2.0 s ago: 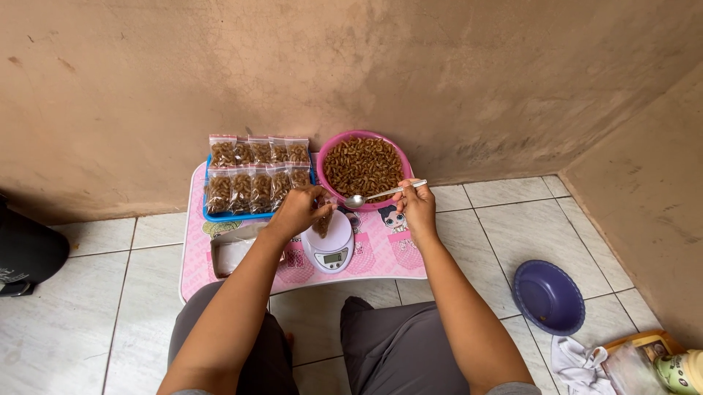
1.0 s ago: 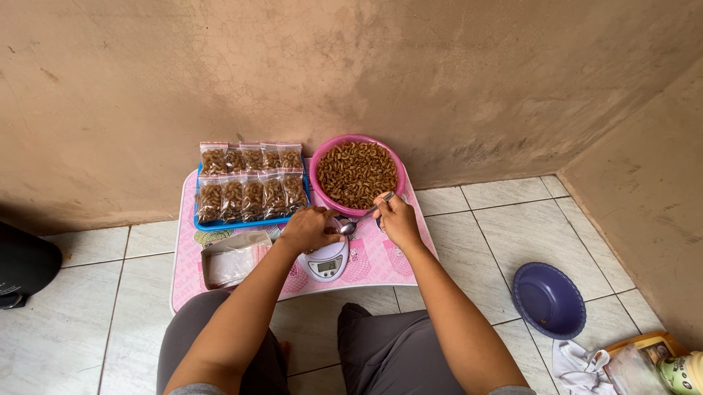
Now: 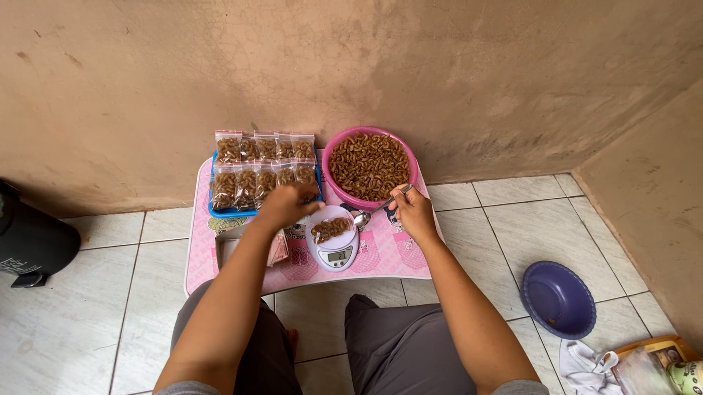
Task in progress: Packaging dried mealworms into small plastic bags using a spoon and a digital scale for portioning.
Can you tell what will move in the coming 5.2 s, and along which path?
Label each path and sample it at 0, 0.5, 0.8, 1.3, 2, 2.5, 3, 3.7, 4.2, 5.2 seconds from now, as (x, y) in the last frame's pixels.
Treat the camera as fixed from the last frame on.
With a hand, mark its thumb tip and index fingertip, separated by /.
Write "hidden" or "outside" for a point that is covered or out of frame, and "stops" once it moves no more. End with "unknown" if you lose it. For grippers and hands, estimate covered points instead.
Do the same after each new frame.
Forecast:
metal spoon: (380, 207) (380, 204) (381, 199) (373, 198) (404, 229) (386, 227) (394, 222) (387, 169) (356, 149) (388, 158)
small zip bag of mealworms: (331, 229) (342, 225) (341, 221) (332, 213) (333, 218) (333, 217) (332, 212) (330, 189) (317, 169) (321, 178)
left hand: (322, 207)/(318, 195) (351, 240)/(339, 214) (349, 232)/(339, 214) (342, 221)/(332, 207) (342, 225)/(334, 208) (341, 227)/(333, 209) (341, 223)/(333, 205) (342, 201)/(332, 181) (331, 178)/(321, 160) (333, 187)/(324, 169)
right hand: (396, 191)/(390, 195) (398, 188)/(392, 192) (401, 184)/(394, 187) (389, 184)/(383, 187) (429, 222)/(422, 222) (409, 221)/(403, 221) (421, 214)/(414, 215) (413, 163)/(403, 164) (377, 142)/(369, 145) (410, 151)/(402, 151)

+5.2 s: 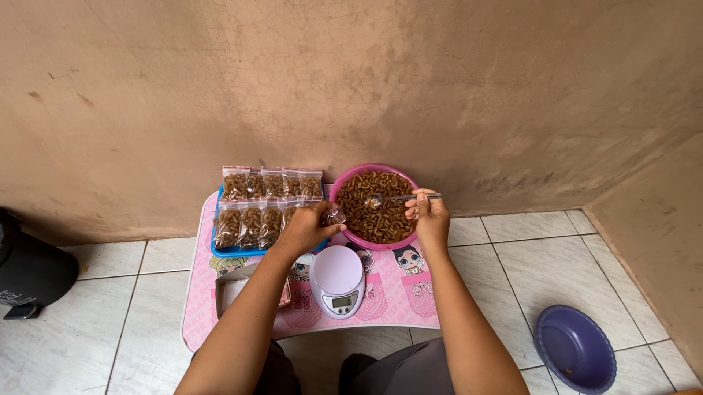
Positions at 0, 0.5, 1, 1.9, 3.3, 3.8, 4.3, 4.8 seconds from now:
metal spoon: (400, 199) (405, 203) (419, 211) (419, 213) (376, 217) (386, 216) (412, 203) (421, 204)
small zip bag of mealworms: (331, 218) (336, 241) (346, 264) (335, 269) (342, 231) (340, 229) (340, 232) (348, 260)
left hand: (343, 228)/(334, 208) (343, 255)/(341, 239) (352, 275)/(349, 260) (340, 256)/(335, 244) (352, 241)/(347, 223) (353, 243)/(344, 222) (351, 246)/(342, 227) (350, 270)/(347, 256)
right hand: (423, 193)/(415, 192) (432, 195)/(423, 196) (445, 203)/(437, 203) (446, 204)/(438, 204) (396, 204)/(386, 208) (412, 204)/(403, 205) (430, 199)/(423, 198) (443, 201)/(436, 199)

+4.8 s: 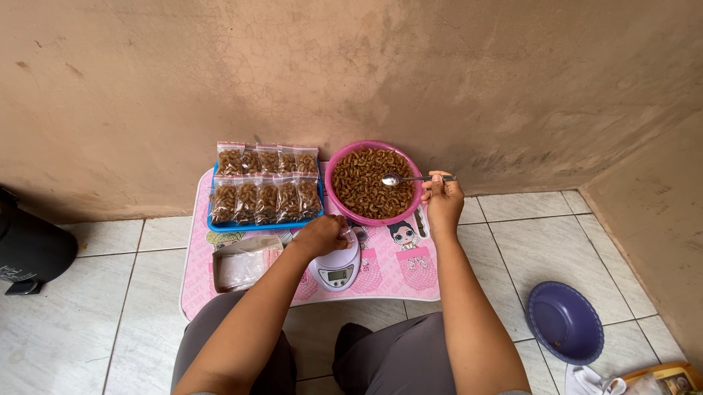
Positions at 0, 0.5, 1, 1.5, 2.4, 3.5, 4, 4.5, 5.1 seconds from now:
metal spoon: (415, 179) (418, 181) (415, 182) (411, 184) (373, 193) (405, 176) (419, 179) (416, 180) (412, 181)
small zip bag of mealworms: (343, 235) (330, 242) (330, 242) (343, 244) (335, 214) (335, 213) (341, 237) (327, 245) (327, 245)
left hand: (345, 245)/(343, 231) (329, 219)/(324, 204) (313, 210)/(306, 192) (352, 256)/(343, 227) (342, 222)/(335, 211) (341, 225)/(336, 209) (346, 245)/(340, 229) (311, 209)/(307, 194) (301, 205)/(296, 191)
right hand: (438, 175)/(431, 174) (441, 176)/(433, 175) (441, 176)/(433, 175) (435, 176)/(428, 175) (393, 179)/(386, 181) (428, 170)/(420, 171) (443, 173)/(436, 173) (440, 173)/(432, 174) (437, 174)/(429, 174)

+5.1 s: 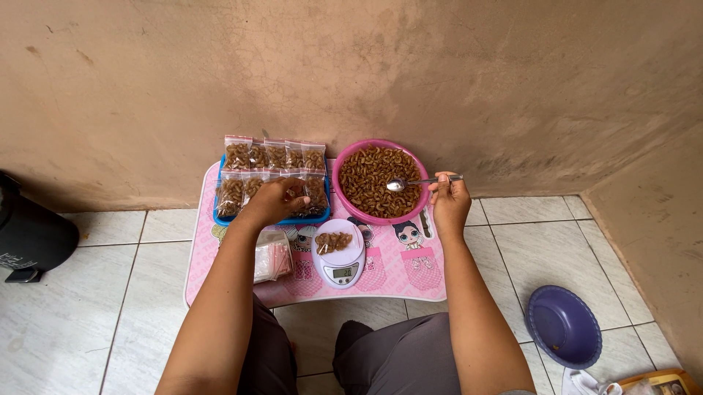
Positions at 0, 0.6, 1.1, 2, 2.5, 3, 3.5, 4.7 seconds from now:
metal spoon: (422, 181) (397, 191) (387, 190) (388, 184) stops
small zip bag of mealworms: (333, 241) (333, 241) (333, 244) (345, 244) (346, 207) (338, 187) (332, 187) (333, 194)
left hand: (308, 201)/(303, 187) (320, 215)/(316, 202) (344, 239)/(342, 226) (351, 243)/(352, 239) (341, 188)/(344, 190) (340, 177)/(337, 172) (332, 171)/(329, 166) (341, 175)/(338, 172)
right hand: (445, 175)/(437, 175) (396, 188)/(390, 191) (387, 189)/(386, 189) (393, 209)/(392, 207) (348, 236)/(350, 204) (326, 205)/(331, 197) (325, 199)/(328, 189) (336, 184)/(337, 179)

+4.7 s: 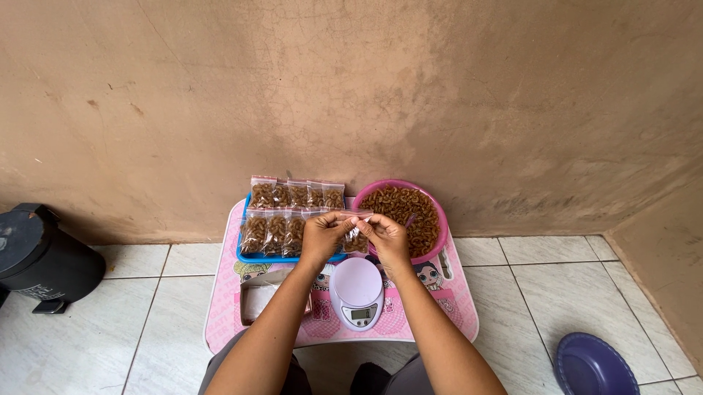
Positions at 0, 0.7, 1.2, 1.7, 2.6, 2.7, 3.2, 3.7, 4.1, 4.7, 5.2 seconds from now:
small zip bag of mealworms: (355, 233) (357, 232) (358, 233) (358, 231) (359, 231) (359, 231) (343, 221) (303, 207) (285, 186) stops
left hand: (363, 214)/(359, 211) (361, 214)/(360, 212) (362, 216)/(362, 215) (356, 214)/(363, 214) (350, 212)/(360, 215) (349, 211)/(360, 216) (335, 205)/(340, 209) (308, 217)/(300, 209) (284, 201)/(277, 197) (279, 206)/(276, 203) (266, 199)/(264, 200)
right hand: (357, 223)/(358, 218) (361, 215)/(360, 213) (360, 217)/(358, 214) (363, 216)/(360, 214) (372, 215)/(364, 212) (372, 213)/(364, 211) (351, 219)/(349, 210) (306, 203)/(310, 195) (287, 196)/(294, 187) (285, 205)/(286, 200) (304, 213)/(299, 210)

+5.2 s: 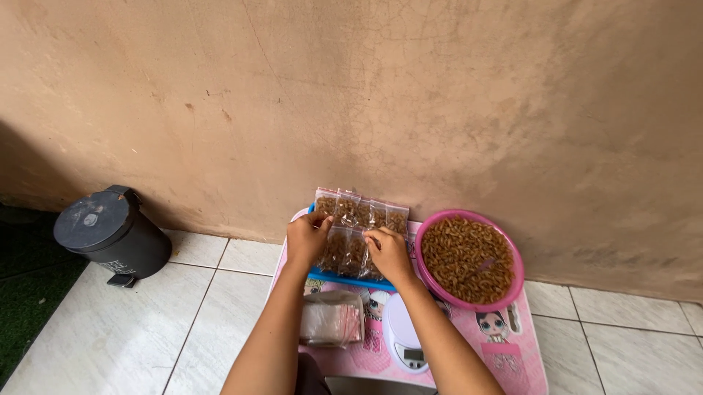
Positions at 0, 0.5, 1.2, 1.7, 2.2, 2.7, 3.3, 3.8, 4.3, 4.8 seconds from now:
metal spoon: (481, 268) (481, 268) (481, 268) (481, 268) (481, 268) (481, 268) (490, 267) (498, 265) (497, 272) (481, 275)
empty clear zip bag: hidden (349, 321) (358, 303) (403, 280) (429, 268) stops
left hand: (331, 219)/(328, 219) (318, 244)/(319, 241) (319, 266)/(318, 260) (403, 274)/(401, 273) (426, 266)/(418, 267) (423, 263)/(415, 267) (436, 289)/(446, 255) (437, 281)/(435, 255) stops
right hand: (367, 239)/(362, 235) (365, 326)/(346, 329) (359, 307)/(358, 302) (400, 277)/(405, 271) (437, 268)/(435, 262) (444, 267)/(428, 265) (438, 272)/(436, 264) (481, 260)/(498, 256) (511, 259)/(500, 265) (504, 271)/(489, 271)

